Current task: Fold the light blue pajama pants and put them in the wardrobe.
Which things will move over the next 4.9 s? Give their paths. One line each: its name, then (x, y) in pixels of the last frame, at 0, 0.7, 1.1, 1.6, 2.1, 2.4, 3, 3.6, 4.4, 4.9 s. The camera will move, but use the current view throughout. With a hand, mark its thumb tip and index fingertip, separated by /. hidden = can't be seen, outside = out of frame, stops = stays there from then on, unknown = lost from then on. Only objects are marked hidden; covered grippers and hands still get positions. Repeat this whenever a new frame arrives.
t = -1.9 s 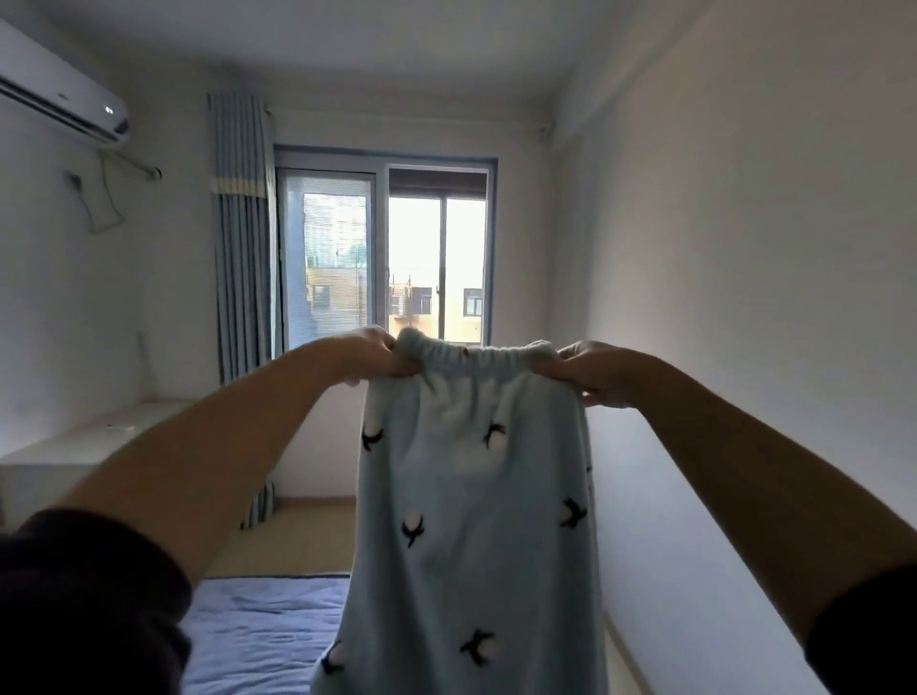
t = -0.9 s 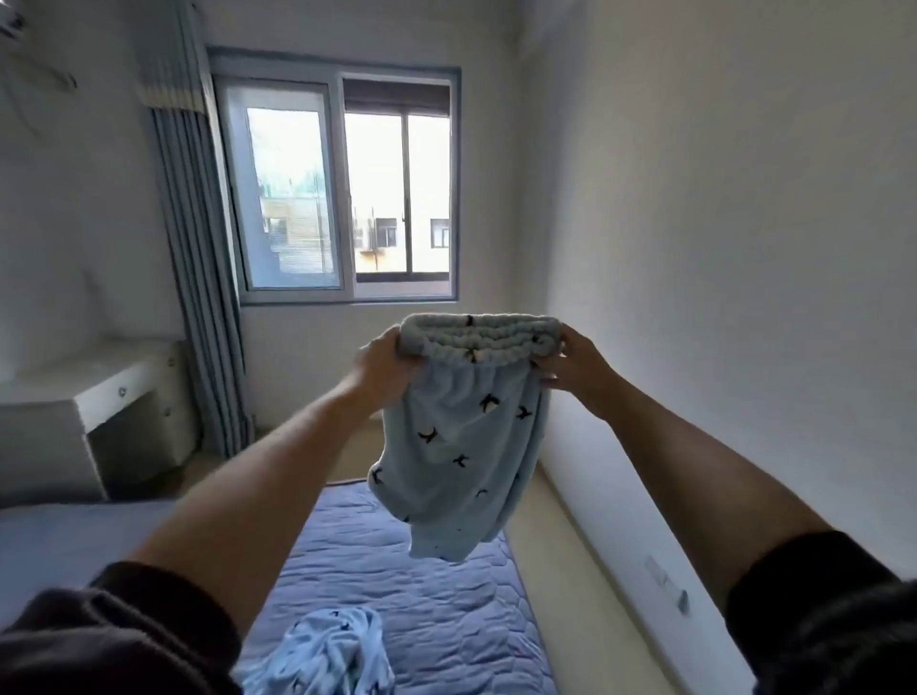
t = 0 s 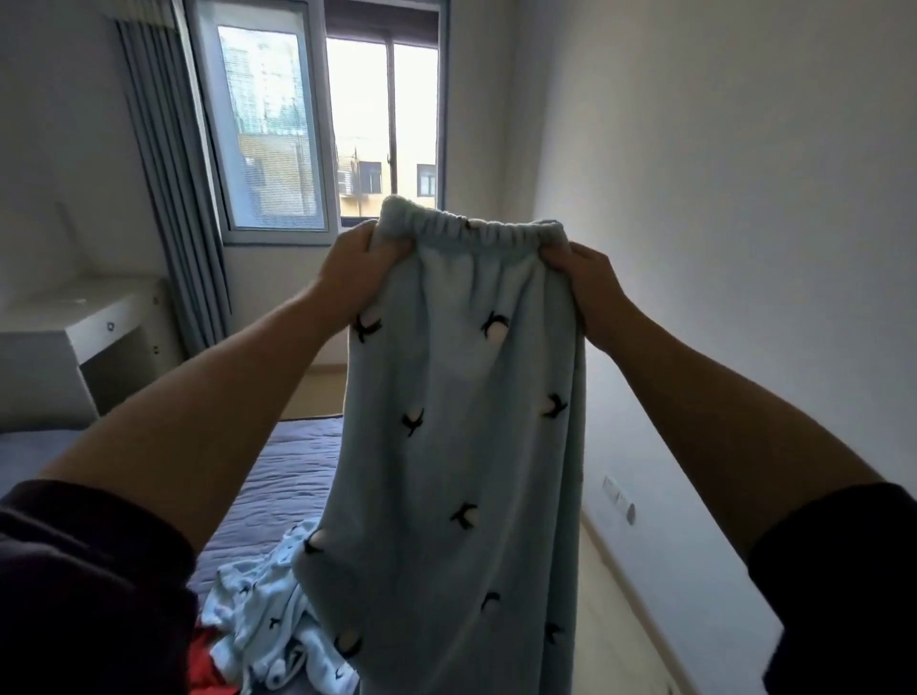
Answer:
light blue pajama pants: (458, 494) (448, 384) (425, 332) (410, 383) (398, 422) (362, 404) (141, 446) outside outside outside
left hand: (410, 236)/(404, 249) (409, 264)/(421, 253) (420, 224)/(418, 226) (378, 316)/(362, 303) (358, 405)/(359, 403) (318, 391)/(321, 387) (26, 392)/(43, 396) outside outside outside
right hand: (539, 251)/(529, 258) (483, 284)/(475, 268) (455, 243)/(461, 246) (390, 213)/(402, 221) (452, 278)/(455, 285) (449, 286)/(453, 293) (225, 291)/(228, 301) (119, 336)/(112, 351) (517, 676)/(526, 670) outside

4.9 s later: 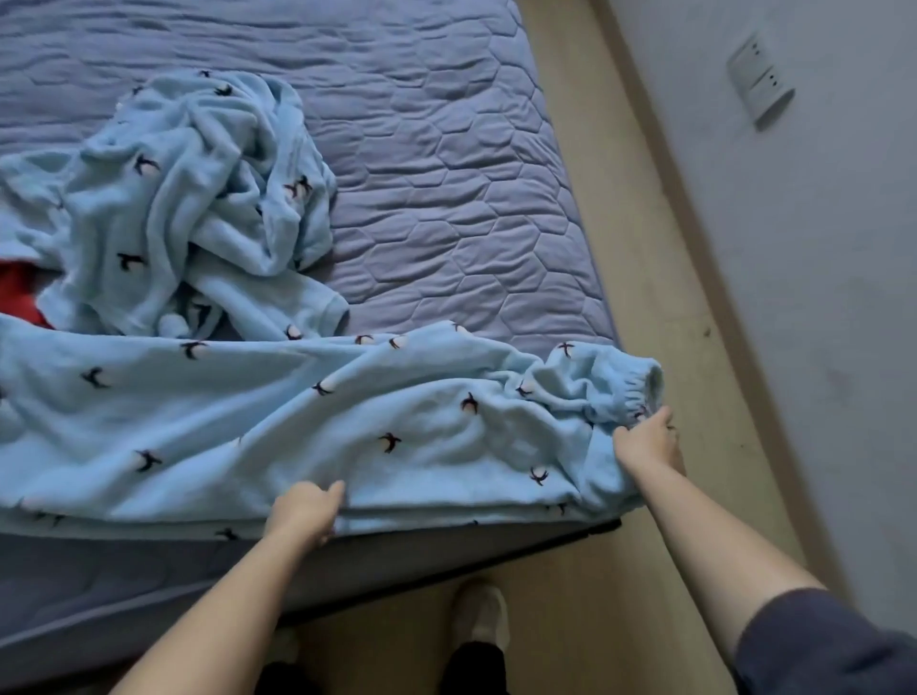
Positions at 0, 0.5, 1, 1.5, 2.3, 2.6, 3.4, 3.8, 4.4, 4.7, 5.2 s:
light blue pajama pants: (308, 437) (314, 436) (297, 431) (283, 440) (225, 422) (118, 430) (393, 437) (488, 454) (483, 442) (489, 438) (477, 444)
left hand: (338, 480)/(329, 514) (318, 512)/(304, 515) (257, 502)/(249, 509) (11, 495)/(9, 490) outside outside (494, 526)/(497, 511) (617, 551)/(624, 540) (617, 510)/(625, 471) (588, 495)/(604, 459) (443, 432)/(442, 385)
right hand: (624, 429)/(662, 415) (580, 470)/(600, 412) (521, 529)/(511, 504) (207, 549)/(201, 512) outside outside (477, 386)/(475, 384) (616, 436)/(614, 409) (636, 368)/(619, 384) (645, 405)/(646, 387) (498, 428)/(501, 381)

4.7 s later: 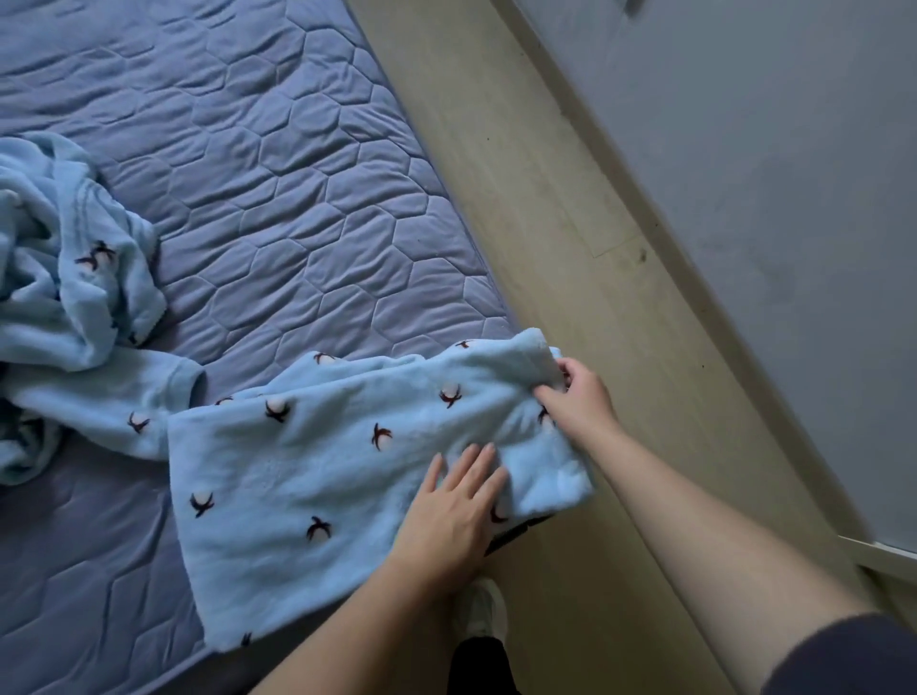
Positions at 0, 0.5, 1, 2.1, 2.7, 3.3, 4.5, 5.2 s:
light blue pajama pants: (365, 480) (369, 480) (362, 479) (368, 491) (332, 494) (132, 179) (317, 388) (292, 329)
left hand: (484, 511)/(501, 463) (325, 481)/(318, 428) (360, 428)/(357, 358) (345, 447)/(347, 422) (265, 438)/(264, 409) outside (241, 341)/(237, 362) (217, 358)/(231, 316)
right hand: (536, 389)/(535, 368) (392, 454)/(384, 403) (419, 459)/(422, 452) (391, 538)/(398, 533) (399, 546)/(398, 530) (281, 167)/(285, 70) (366, 336)/(382, 338) (358, 321)/(368, 274)

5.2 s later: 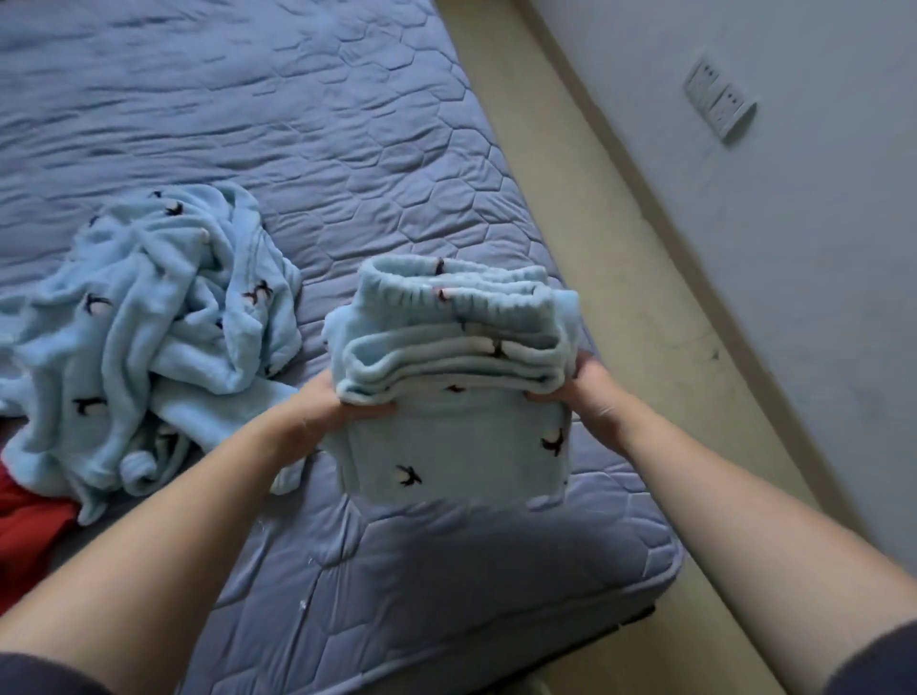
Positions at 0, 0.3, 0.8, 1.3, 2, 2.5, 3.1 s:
light blue pajama pants: (453, 387) (459, 374) (455, 441) (454, 481) (436, 507) (441, 500) (511, 584)
left hand: (396, 406)/(395, 367) (357, 431)/(349, 377) (384, 460)/(369, 465) (396, 553)/(389, 524) (349, 584)/(358, 549) (397, 494)/(386, 494) (388, 568)/(408, 551)
right hand: (516, 389)/(522, 346) (563, 408)/(576, 346) (516, 464)/(528, 464) (524, 523)/(536, 521) (519, 591)/(504, 561) (497, 501)/(498, 499) (657, 626)/(613, 582)

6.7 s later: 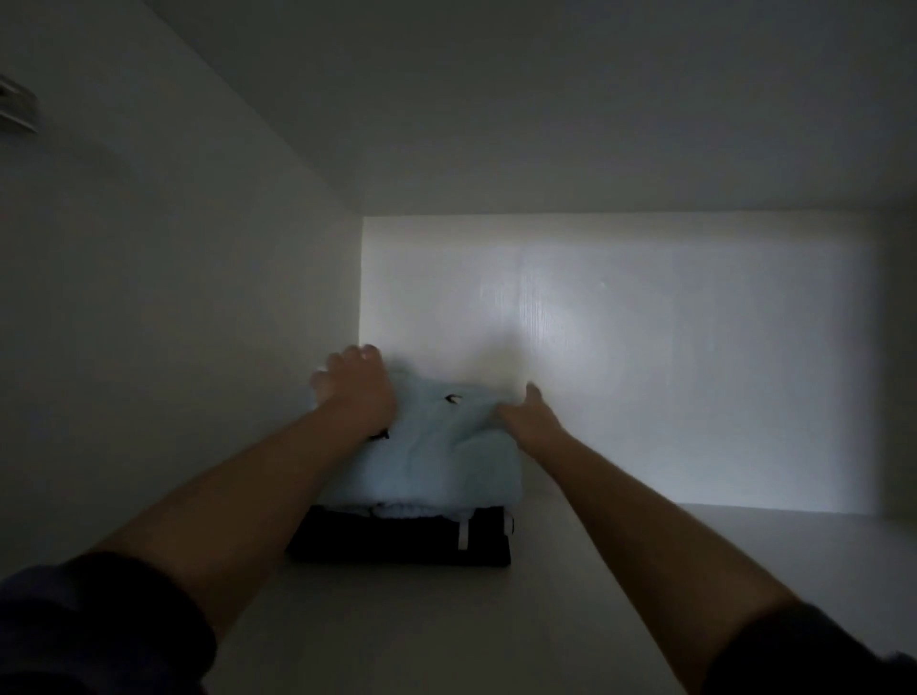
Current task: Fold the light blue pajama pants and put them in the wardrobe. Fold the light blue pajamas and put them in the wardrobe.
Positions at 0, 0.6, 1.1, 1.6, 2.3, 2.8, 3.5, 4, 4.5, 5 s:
light blue pajama pants: (433, 444) (421, 462) (417, 460) (404, 440) hidden hidden hidden hidden hidden hidden
left hand: (372, 380)/(357, 360) (420, 433)/(408, 419) (429, 418)/(417, 400) (506, 482)/(485, 462) unknown
right hand: (489, 404)/(517, 385) (438, 441)/(449, 422) (444, 448)/(448, 438) (545, 497)/(541, 446) unknown

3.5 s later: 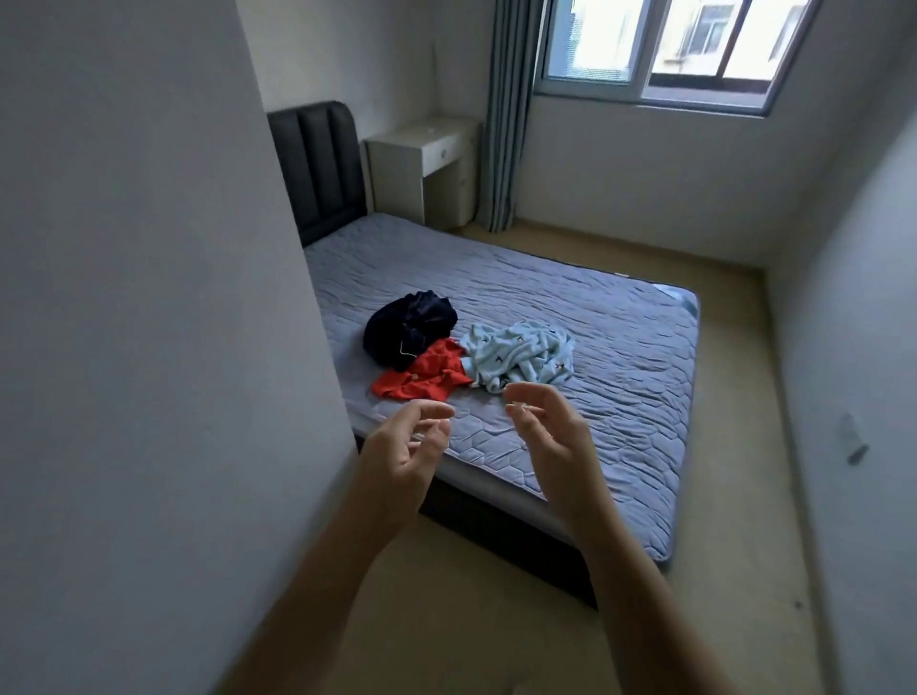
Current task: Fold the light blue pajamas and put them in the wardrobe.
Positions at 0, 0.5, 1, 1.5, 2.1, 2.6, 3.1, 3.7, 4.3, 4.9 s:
dark navy velvet garment: (408, 327) (408, 327) (408, 327) (408, 327) (409, 322) (425, 310) (442, 318) (429, 339) (448, 334) (454, 348)
red garment: (427, 373) (427, 373) (427, 373) (427, 373) (428, 377) (399, 391) stops
left hand: (448, 423)/(460, 411) (472, 303)/(478, 302) (438, 295)/(443, 293) (430, 374)/(432, 374) (406, 348)/(407, 337) (451, 356)/(460, 349) (472, 354)/(458, 356) (464, 399)/(467, 394) (498, 404)/(499, 405) (499, 382)/(502, 383)
right hand: (511, 408)/(503, 391) (511, 300)/(504, 290) (470, 299)/(463, 291) (456, 380)/(458, 381) (459, 370)/(464, 365) (456, 334)/(455, 337) (512, 363)/(506, 359) (515, 394)/(525, 380) (599, 434)/(601, 440) (546, 409)/(545, 400)

